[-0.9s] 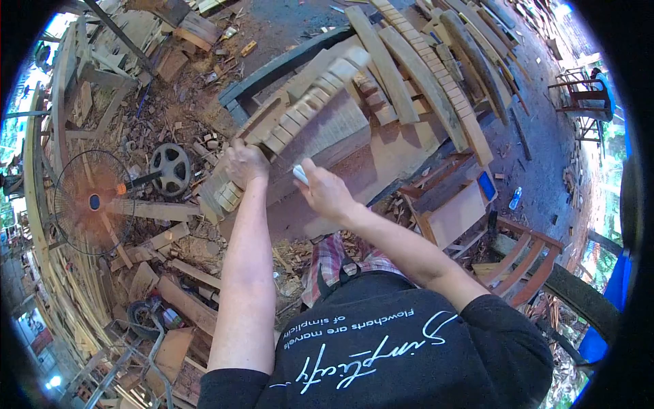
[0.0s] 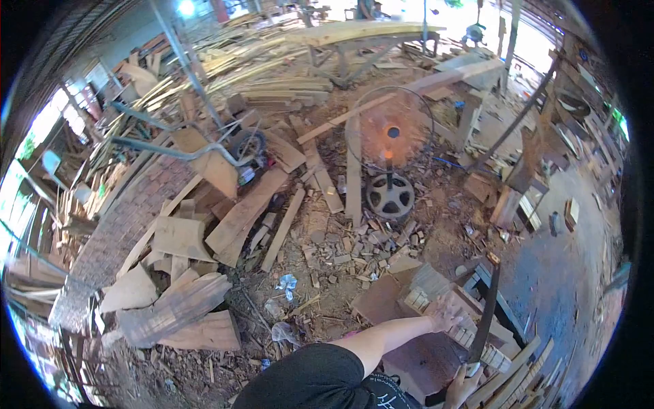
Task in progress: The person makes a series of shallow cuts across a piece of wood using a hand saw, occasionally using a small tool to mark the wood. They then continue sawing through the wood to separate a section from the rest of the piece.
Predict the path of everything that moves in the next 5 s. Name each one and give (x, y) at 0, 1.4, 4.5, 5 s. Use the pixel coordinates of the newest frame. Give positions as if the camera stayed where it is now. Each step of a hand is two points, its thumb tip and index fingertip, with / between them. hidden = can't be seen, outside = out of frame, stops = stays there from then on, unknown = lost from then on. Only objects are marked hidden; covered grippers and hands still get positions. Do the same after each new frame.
hand saw with light blue handle: (487, 317) (491, 338) hidden (479, 367)
left hand: (459, 318)/(457, 305) outside/(498, 407) unknown
right hand: (467, 365)/(483, 360) (446, 393)/(450, 392) unknown

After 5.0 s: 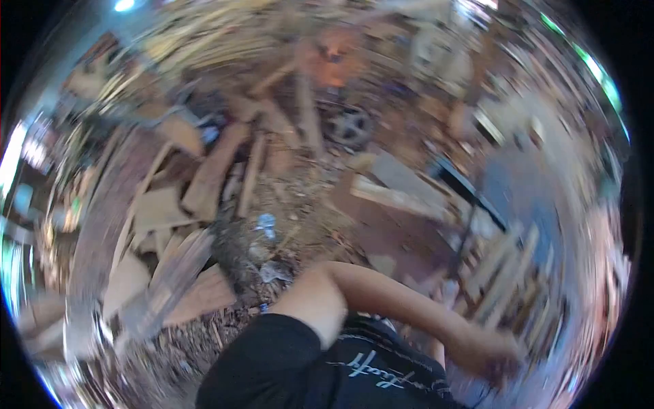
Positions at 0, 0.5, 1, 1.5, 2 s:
curved wood piece with cross cuts: (414, 204) (414, 204) (430, 211) (426, 212) (438, 212)
left hand: (489, 381)/(502, 375) (379, 263)/(376, 258) (413, 230)/(422, 208) (412, 216)/(420, 195) (445, 214)/(446, 197)
right hand: (405, 252)/(414, 245) (441, 283)/(448, 288) (441, 279)/(446, 286) (448, 286)/(449, 293) (442, 282)/(445, 289)

